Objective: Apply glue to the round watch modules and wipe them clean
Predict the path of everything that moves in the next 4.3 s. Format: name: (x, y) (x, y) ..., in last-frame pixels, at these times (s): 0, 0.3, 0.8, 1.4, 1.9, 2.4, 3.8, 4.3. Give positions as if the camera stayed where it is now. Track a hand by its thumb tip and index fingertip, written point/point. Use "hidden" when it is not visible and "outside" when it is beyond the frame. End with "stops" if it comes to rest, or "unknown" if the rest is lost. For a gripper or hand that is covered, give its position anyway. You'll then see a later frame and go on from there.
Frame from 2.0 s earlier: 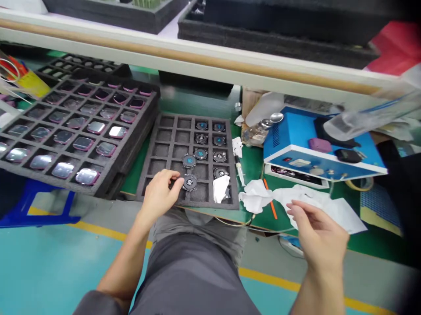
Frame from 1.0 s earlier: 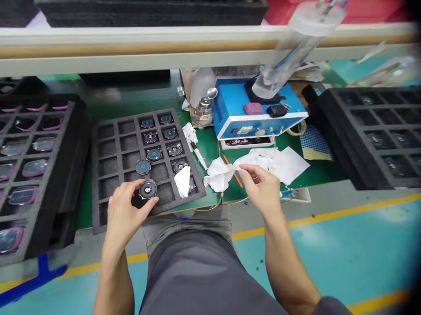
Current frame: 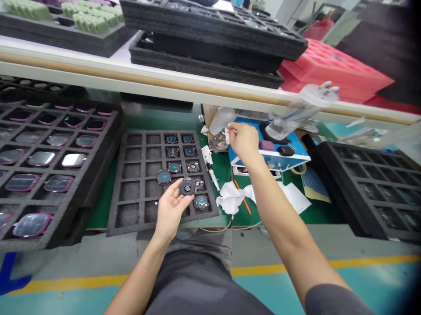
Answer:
round black watch module: (187, 187) (186, 188) (188, 189) (196, 196) (198, 199) (198, 196) stops
small white wipe: (228, 136) (225, 140) (191, 194) (198, 187) (196, 190) (204, 195) (200, 195) (207, 192)
left hand: (193, 195)/(183, 179) (190, 195)/(184, 182) (193, 196)/(189, 182) (200, 199)/(201, 189) (201, 202)/(203, 190) (195, 202)/(196, 188) stops
right hand: (232, 132)/(228, 131) (224, 133)/(225, 134) (193, 190)/(186, 191) (200, 188)/(193, 190) (197, 191)/(192, 193) (203, 195)/(197, 192) (199, 197)/(192, 199) (206, 192)/(202, 191)

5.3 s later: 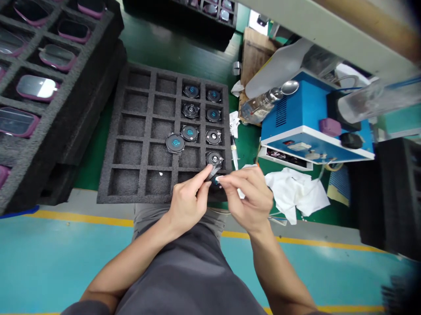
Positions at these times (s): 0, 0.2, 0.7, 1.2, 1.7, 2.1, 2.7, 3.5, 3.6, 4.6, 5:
round black watch module: (213, 172) (213, 172) (212, 171) (213, 172) (212, 172) (210, 171) (209, 173) (206, 175) (209, 172) (206, 171) (199, 165)
small white wipe: (220, 179) (224, 176) (227, 169) (227, 168) (221, 167) (218, 166) (220, 174) (213, 174) (218, 167) (216, 165) (229, 181)
left hand: (207, 183)/(217, 165) (208, 183)/(217, 165) (208, 182)/(213, 165) (208, 182)/(214, 163) (211, 181)/(213, 163) (211, 182)/(213, 165) (207, 182)/(211, 167) (210, 184)/(207, 172) (209, 182)/(206, 170) (208, 176)/(203, 162) (200, 171)/(198, 159)
right hand: (223, 181)/(216, 181) (224, 180)/(218, 179) (229, 171)/(224, 169) (232, 169)/(227, 167) (225, 167)/(217, 168) (225, 169)/(220, 168) (223, 168)/(215, 173) (220, 171)/(214, 171) (228, 165)/(222, 165) (223, 166)/(217, 166) (229, 181)/(228, 180)

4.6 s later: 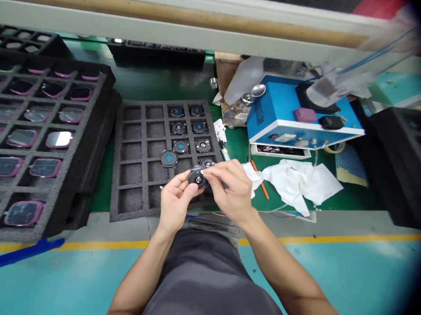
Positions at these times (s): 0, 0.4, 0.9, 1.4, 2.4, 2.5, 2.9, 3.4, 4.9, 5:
round black watch module: (197, 179) (189, 175) (192, 181) (193, 179) (204, 182) (205, 183) (203, 182) (203, 182) (199, 183) (198, 183)
small white wipe: (203, 172) (219, 184) (203, 166) (208, 184) (205, 175) (207, 174) (223, 169) (207, 175) (206, 192) (201, 187)
left hand: (199, 183)/(195, 171) (189, 180)/(188, 170) (193, 183)/(196, 173) (193, 182)/(195, 172) (209, 190)/(204, 172) (210, 191)/(205, 172) (204, 189)/(199, 171) (206, 190)/(201, 172) (203, 190)/(198, 184) (203, 191)/(199, 182)
right hand: (210, 172)/(205, 173) (220, 184)/(217, 184) (207, 159)/(202, 163) (211, 180)/(209, 179) (204, 174)/(202, 176) (205, 173)/(203, 176) (226, 168)/(224, 170) (213, 175)/(208, 176) (208, 185)/(204, 185) (207, 186)/(201, 186)

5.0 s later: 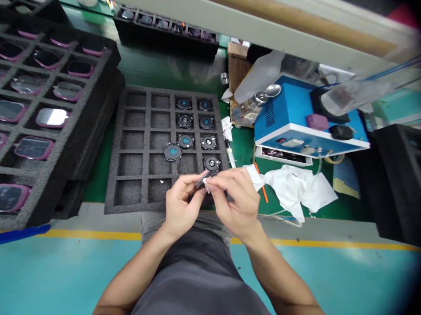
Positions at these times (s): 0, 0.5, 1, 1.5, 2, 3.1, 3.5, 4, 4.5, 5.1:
round black watch module: (203, 180) (206, 181) (208, 183) (203, 180) (193, 178) (198, 180) (205, 181) (208, 181) (205, 182) (209, 182)
small white wipe: (207, 185) (215, 177) (245, 191) (223, 188) (218, 190) (212, 196) (228, 186) (225, 181) (212, 184) (216, 180)
left hand: (207, 189)/(204, 179) (208, 190)/(208, 180) (211, 189)/(207, 182) (208, 186)/(198, 174) (210, 185)/(191, 170) (217, 189)/(198, 171) (212, 184)/(204, 173) (213, 188)/(208, 179) (209, 188)/(209, 180) (209, 189)/(211, 182)
right hand: (213, 184)/(207, 184) (220, 180)/(215, 181) (244, 181)/(239, 188) (232, 178)/(228, 178) (225, 182)/(222, 175) (216, 195)/(214, 196) (227, 184)/(228, 175) (227, 180)/(228, 177) (212, 186)/(212, 184) (219, 180)/(217, 183)

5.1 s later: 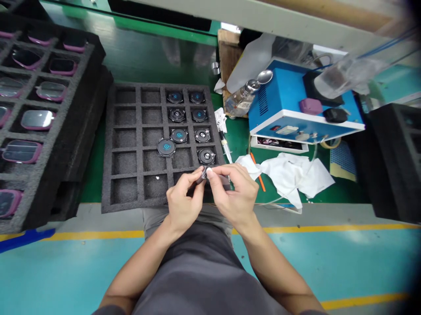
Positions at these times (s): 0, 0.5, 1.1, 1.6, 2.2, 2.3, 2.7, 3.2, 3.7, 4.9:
round black watch module: (203, 175) (201, 178) (200, 178) (199, 175) (199, 176) (200, 175) (199, 175) (202, 179) (193, 178) (204, 178)
small white wipe: (210, 172) (205, 174) (206, 175) (222, 186) (204, 176) (206, 170) (220, 174) (220, 168) (218, 171) (210, 171)
left hand: (204, 182)/(205, 175) (205, 183)/(205, 173) (204, 184)/(205, 175) (203, 181)/(200, 173) (202, 183)/(202, 172) (203, 182)/(202, 172) (204, 182)/(201, 174) (207, 181)/(198, 173) (197, 180)/(192, 169) (214, 183)/(209, 172)
right hand: (212, 173)/(211, 176) (214, 177)/(202, 176) (212, 176)/(204, 179) (224, 177)/(220, 180) (207, 172)/(204, 175) (209, 170)/(206, 174) (225, 168)/(223, 171) (219, 164)/(217, 168) (223, 169)/(222, 174) (214, 171)/(214, 175)

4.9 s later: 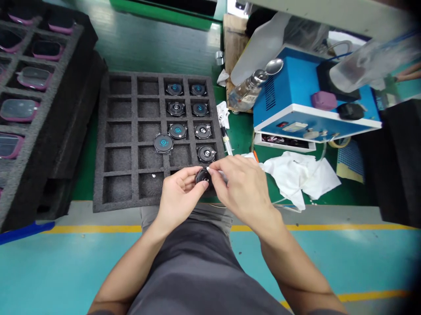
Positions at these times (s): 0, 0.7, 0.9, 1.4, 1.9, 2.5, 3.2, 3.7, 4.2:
small white wipe: (209, 170) (212, 171) (216, 179) (217, 175) (218, 169) hidden hidden (224, 174) (214, 178)
left hand: (213, 184)/(207, 171) (213, 184)/(208, 170) (211, 183)/(205, 168) (214, 184)/(206, 167) (213, 188)/(205, 166) (211, 195)/(213, 168) (212, 195)/(212, 169) (215, 196)/(211, 168) (219, 198)/(214, 169)
right hand: (214, 170)/(213, 174) (215, 169)/(215, 173) (223, 175)/(223, 181) (220, 173)/(218, 176) (221, 171)/(219, 174) (210, 175)/(205, 179) (211, 184)/(206, 191) (229, 176)/(224, 178) (220, 178)/(216, 181)

